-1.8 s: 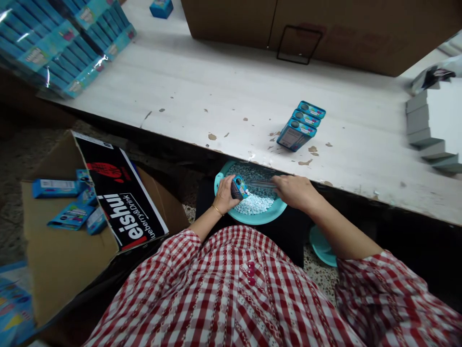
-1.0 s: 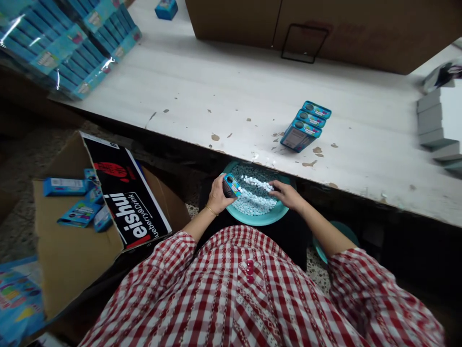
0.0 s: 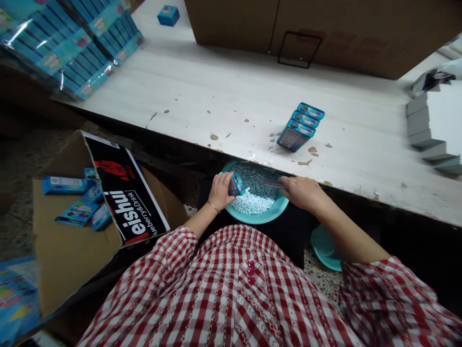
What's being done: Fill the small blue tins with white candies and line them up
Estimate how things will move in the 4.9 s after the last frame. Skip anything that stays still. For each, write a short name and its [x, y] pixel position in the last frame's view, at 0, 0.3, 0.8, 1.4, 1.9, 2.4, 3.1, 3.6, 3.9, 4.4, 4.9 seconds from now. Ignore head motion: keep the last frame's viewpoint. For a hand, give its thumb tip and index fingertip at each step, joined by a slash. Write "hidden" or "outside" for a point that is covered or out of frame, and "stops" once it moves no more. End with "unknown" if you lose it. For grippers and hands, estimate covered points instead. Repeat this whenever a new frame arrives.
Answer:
metal scoop: [270, 185] [281, 189] [285, 198] [254, 190] [239, 191] [243, 197] [250, 191] [268, 191] [272, 193] [250, 191] [249, 188]
open black printed cardboard box: [103, 220] [103, 220] [103, 220] [83, 214] [93, 216] [88, 224] [80, 236] stops
small blue tin: [235, 185] [247, 171] [294, 144] stops
small blue tin: hidden hidden hidden hidden hidden hidden hidden [181, 213] [212, 217] [205, 219] [201, 227]
left hand: [234, 196]/[235, 174] [260, 186]/[239, 158] [290, 154]/[279, 135] [135, 182]/[130, 175] [129, 243]/[140, 223] unknown
right hand: [283, 189]/[281, 184] [293, 195]/[290, 190] [295, 207]/[291, 201] [261, 197]/[263, 192] [247, 198]/[249, 193] [249, 202]/[252, 197] [256, 200]/[260, 194] [274, 197]/[274, 192] [280, 197]/[279, 191] [252, 194]/[252, 190] [256, 194]/[254, 189]

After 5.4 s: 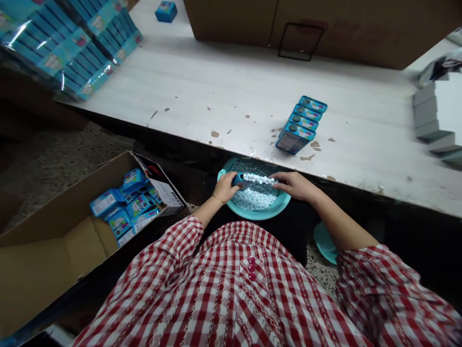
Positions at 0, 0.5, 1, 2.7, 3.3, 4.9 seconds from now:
metal scoop: [260, 181] [257, 181] [249, 186] [250, 188] [257, 184] [249, 189]
small blue tin: [238, 180] [242, 182] [226, 177] [226, 175] [234, 180] [221, 175]
left hand: [241, 187]/[240, 176] [242, 188]/[243, 179] [225, 184]/[219, 175] [224, 181]/[220, 172] [233, 184]/[233, 175] [220, 180]/[214, 173]
right hand: [273, 186]/[269, 180] [268, 181]/[268, 181] [249, 191]/[248, 187] [250, 191]/[248, 187] [270, 189]/[265, 183] [254, 191]/[252, 187]

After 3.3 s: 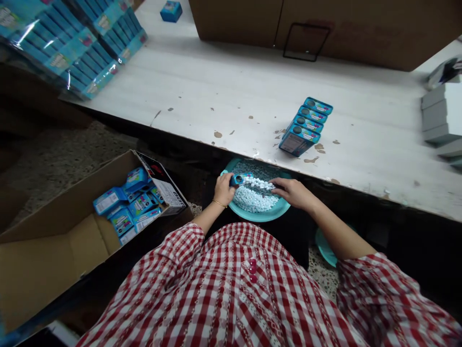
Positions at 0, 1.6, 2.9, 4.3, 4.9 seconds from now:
metal scoop: [259, 186] [250, 190] [287, 192] [272, 198] [265, 196]
small blue tin: [236, 181] [223, 175] [236, 178] [294, 148] [294, 148]
left hand: [235, 185]/[235, 176] [222, 181]/[215, 174] [223, 181]/[231, 173] [157, 208]/[140, 194] [154, 208]/[145, 194]
right hand: [272, 191]/[267, 185] [256, 193]/[254, 189] [298, 197]/[294, 191] [278, 203]/[279, 198] [271, 201]/[270, 198]

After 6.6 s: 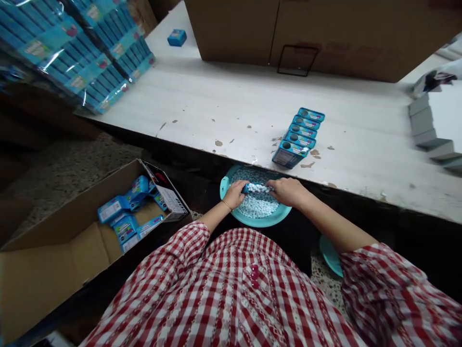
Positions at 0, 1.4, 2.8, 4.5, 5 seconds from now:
metal scoop: [260, 188] [250, 194] hidden [248, 197] [260, 190]
small blue tin: [246, 188] [231, 184] [235, 184] [229, 183] [244, 188]
left hand: [245, 194]/[250, 184] [231, 189]/[228, 179] [232, 190]/[232, 181] [228, 189]/[226, 180] [240, 193]/[243, 183]
right hand: [269, 190]/[268, 186] [249, 197]/[249, 192] unknown

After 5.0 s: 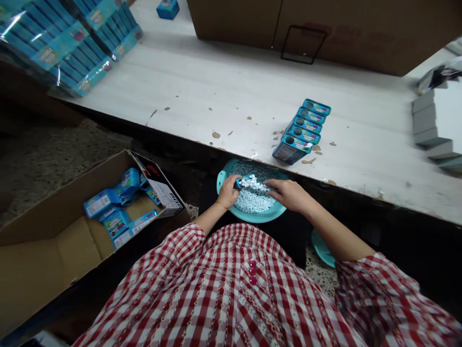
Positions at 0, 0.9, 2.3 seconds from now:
metal scoop: [259, 186] [250, 191] [278, 191]
small blue tin: [243, 183] [230, 181] [240, 185]
left hand: [238, 188]/[242, 178] [228, 188]/[228, 178] [228, 189]/[237, 180]
right hand: [270, 193]/[264, 186] [253, 194]/[251, 191] [288, 196]/[284, 190]

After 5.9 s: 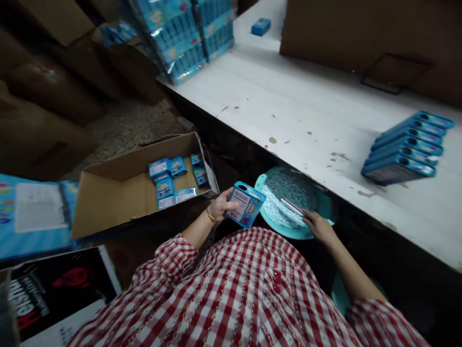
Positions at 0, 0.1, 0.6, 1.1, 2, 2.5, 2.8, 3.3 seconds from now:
metal scoop: [294, 208] [303, 211] [281, 203] [303, 201] [298, 200] [296, 200] [302, 199] [313, 203]
small blue tin: [245, 204] [257, 207] [252, 200] [277, 192] [274, 187] [269, 183] [280, 193] [282, 191]
left hand: [238, 206]/[243, 193] [252, 210]/[253, 193] [251, 201]/[247, 189] [278, 199]/[279, 187] [270, 192]/[271, 182] [267, 189]/[265, 179] [277, 197]/[283, 188] [275, 196]/[278, 186]
right hand: [304, 218]/[301, 211] [314, 219]/[311, 212] [281, 205]/[280, 201] [317, 213]/[311, 203] unknown

